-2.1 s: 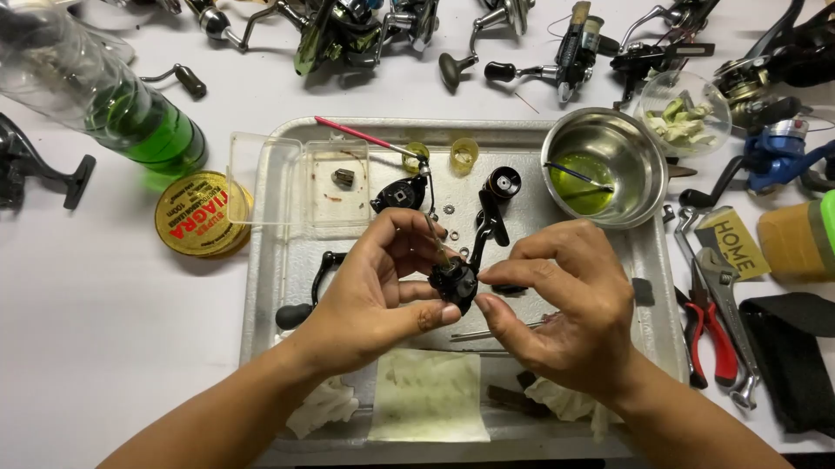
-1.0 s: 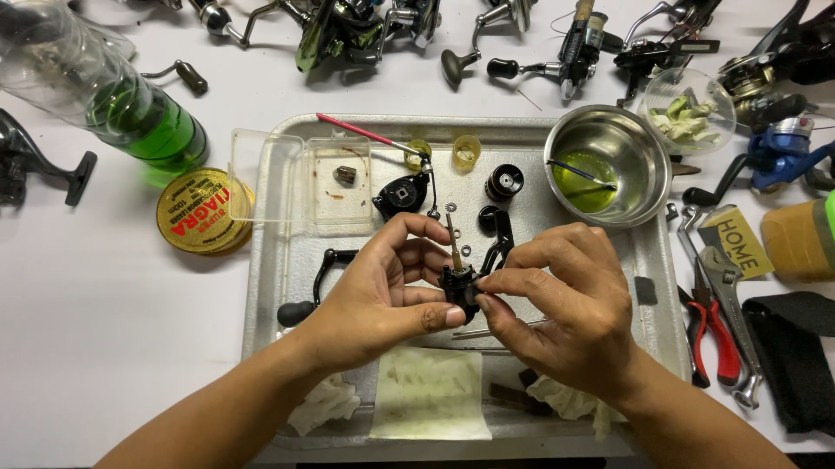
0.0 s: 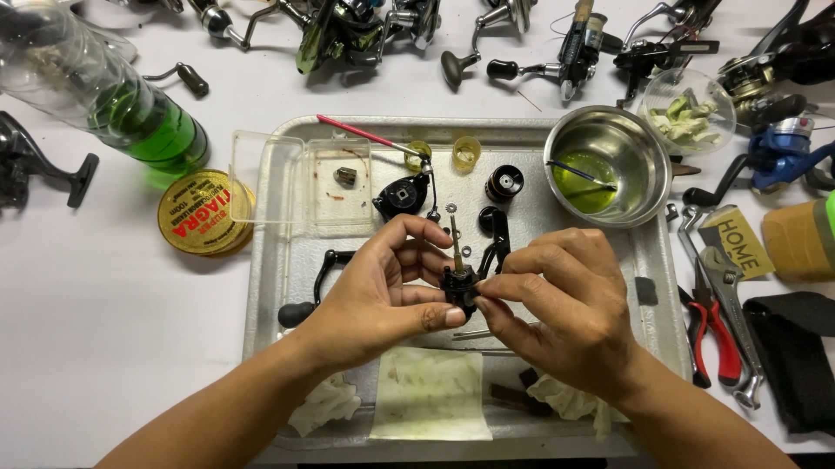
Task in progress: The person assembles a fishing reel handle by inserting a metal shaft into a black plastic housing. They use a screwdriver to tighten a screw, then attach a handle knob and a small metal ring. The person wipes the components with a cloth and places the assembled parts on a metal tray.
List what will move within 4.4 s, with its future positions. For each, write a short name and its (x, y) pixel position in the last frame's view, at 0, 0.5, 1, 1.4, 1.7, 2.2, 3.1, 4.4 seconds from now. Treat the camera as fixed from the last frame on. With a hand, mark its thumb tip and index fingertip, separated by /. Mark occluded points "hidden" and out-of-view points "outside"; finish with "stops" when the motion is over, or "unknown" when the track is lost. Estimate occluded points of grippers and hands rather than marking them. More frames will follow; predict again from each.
left hand: (461, 320)/(447, 249) (459, 312)/(444, 252) (460, 313)/(446, 259) (459, 317)/(448, 262) (459, 318)/(447, 263) (468, 333)/(451, 270) (466, 323)/(446, 275) (466, 328)/(438, 280)

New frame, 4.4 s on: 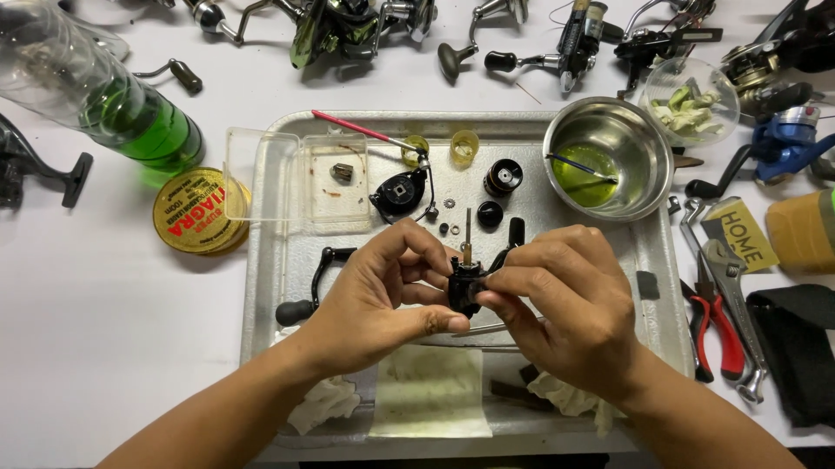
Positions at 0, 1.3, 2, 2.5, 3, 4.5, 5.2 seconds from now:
black fishing reel body with metal shaft: (466, 285) (467, 285) (484, 323) (484, 334) stops
left hand: (464, 325)/(435, 276) (463, 324)/(435, 278) (460, 343)/(460, 295) (460, 353)/(464, 303) stops
right hand: (481, 293)/(495, 283) (483, 294)/(497, 285) (505, 281)/(504, 282) (517, 288)/(500, 290) stops

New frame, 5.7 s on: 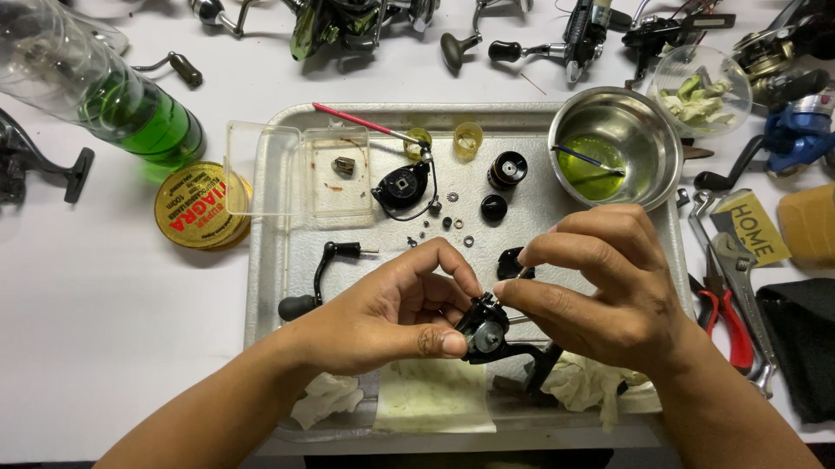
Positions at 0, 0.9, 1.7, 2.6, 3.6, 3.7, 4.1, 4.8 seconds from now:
black fishing reel body with metal shaft: (487, 331) (486, 330) (488, 332) (447, 236) (438, 234) (438, 234) (436, 231) (433, 240)
long thin screwdriver with red handle: hidden hidden hidden (536, 342) (540, 344) (538, 344) (557, 339) (615, 344)
left hand: (463, 347)/(468, 299) (461, 346)/(468, 299) (463, 349)/(469, 301) (424, 264)/(411, 204) (420, 265)/(406, 215) (421, 267)/(414, 206) (422, 262)/(422, 204) (404, 239)/(421, 210)
right hand: (515, 285)/(501, 287) (515, 286)/(495, 282) (513, 286)/(495, 282) (591, 353)/(585, 345) (623, 364)/(604, 346) (590, 353)/(596, 335) (594, 351)/(597, 327) (688, 364)/(654, 335)

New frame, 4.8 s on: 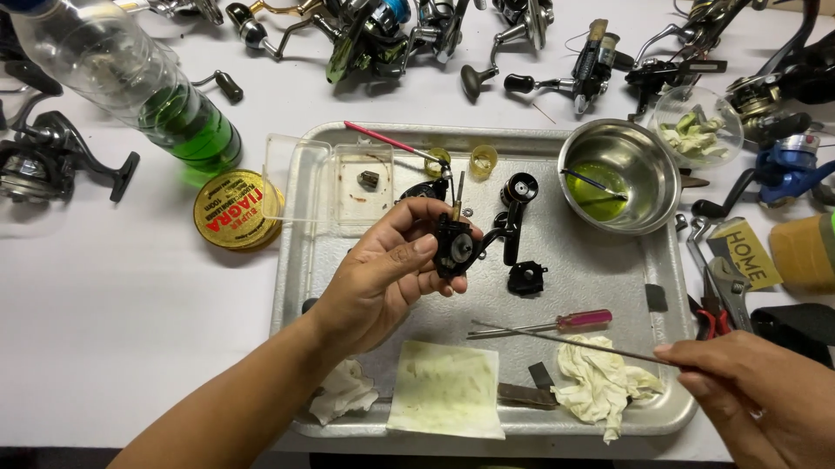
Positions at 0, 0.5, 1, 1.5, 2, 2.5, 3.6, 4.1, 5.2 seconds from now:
black fishing reel body with metal shaft: (458, 246) (461, 254) (461, 257) (462, 256) (461, 255) (463, 255) (436, 272) (429, 272) (425, 278)
long thin screwdriver with red handle: (620, 352) (623, 324) (619, 320) (619, 322) (620, 322) (618, 316) (587, 329) (583, 333) (574, 315)
left hand: (432, 244)/(447, 219) (441, 251)/(449, 230) (446, 257)/(447, 235) (450, 261)/(448, 236) (450, 264)/(446, 238) (451, 268)/(448, 241) (428, 227)/(422, 250) (419, 225)/(418, 247) (414, 231)/(414, 251)
right hand: (688, 371)/(657, 344) (705, 355)/(679, 324) (692, 352)/(667, 318) (691, 347)/(663, 324) (692, 354)/(662, 320) (677, 345)/(662, 311) (653, 370)/(635, 321) (650, 373)/(637, 330) (636, 331)/(598, 317)

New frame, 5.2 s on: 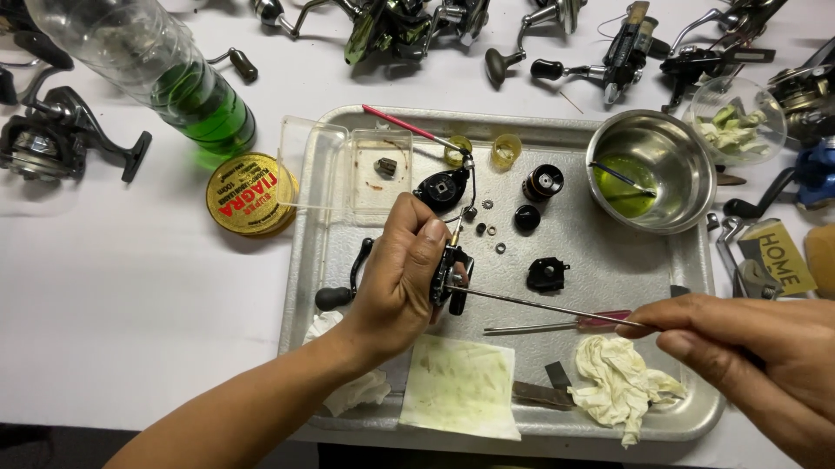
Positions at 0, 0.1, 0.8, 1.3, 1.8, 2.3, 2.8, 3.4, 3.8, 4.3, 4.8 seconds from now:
black fishing reel body with metal shaft: (449, 274) (451, 277) (451, 275) (452, 274) (453, 276) (453, 278) (454, 280) (453, 280) (465, 294) (448, 268) (446, 263)
long thin screwdriver with red handle: (604, 318) (606, 318) (604, 305) (616, 334) (615, 331) (614, 331) (611, 321) (609, 305) (612, 356) (599, 312) (618, 286)
left hand: (439, 224)/(437, 245) (439, 226)/(439, 248) (435, 224)/(437, 251) (436, 222)/(443, 246) (438, 224)/(443, 250) (438, 227)/(438, 249) (439, 232)/(434, 255) (436, 232)/(438, 255) (462, 257)/(453, 271) (437, 218)/(434, 243) (428, 217)/(426, 240)
right hand: (672, 337)/(629, 321) (669, 329)/(626, 334) (660, 329)/(635, 295) (683, 359)/(664, 338) (684, 363)/(662, 328) (680, 358)/(657, 329) (664, 341)/(632, 331) (654, 320)/(641, 284) (647, 358)/(591, 379) (611, 336)/(620, 303) (642, 309)/(656, 272)

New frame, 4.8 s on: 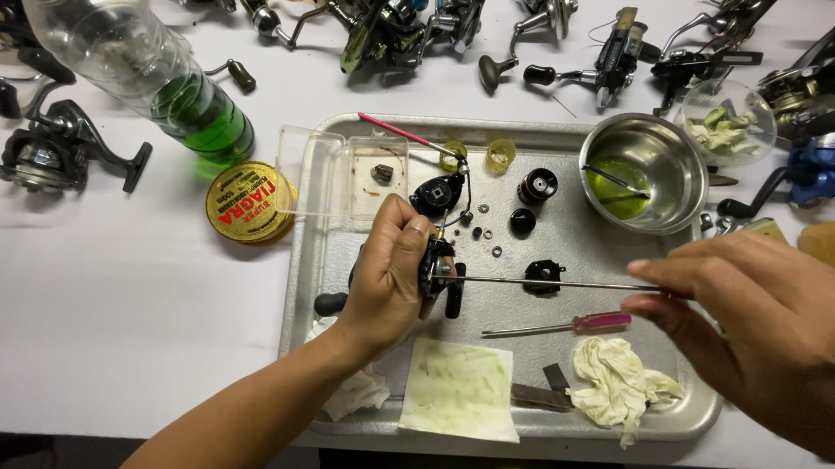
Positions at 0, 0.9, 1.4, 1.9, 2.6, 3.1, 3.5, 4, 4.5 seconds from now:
black fishing reel body with metal shaft: (440, 267) (441, 257) (455, 226) (449, 217) (452, 219) (454, 220) (457, 224) (462, 226) (462, 229)
long thin screwdriver with red handle: (607, 287) (614, 272) (626, 262) (617, 246) (615, 244) (612, 244) (592, 244) (581, 249) (567, 249)
left hand: (421, 222)/(420, 245) (427, 228)/(431, 234) (452, 239)/(442, 227) (447, 230)/(437, 219) (452, 235)/(443, 219) (455, 235)/(445, 220) (457, 238)/(447, 223) (462, 241)/(452, 227) (464, 244)/(451, 229)
right hand: (631, 308)/(643, 272) (638, 287)/(678, 267) (656, 278)/(677, 256) (637, 256)/(675, 245) (635, 246)/(648, 239) (628, 251)/(659, 243) (608, 245)/(617, 243) (590, 254)/(605, 246) (579, 254)/(590, 247)

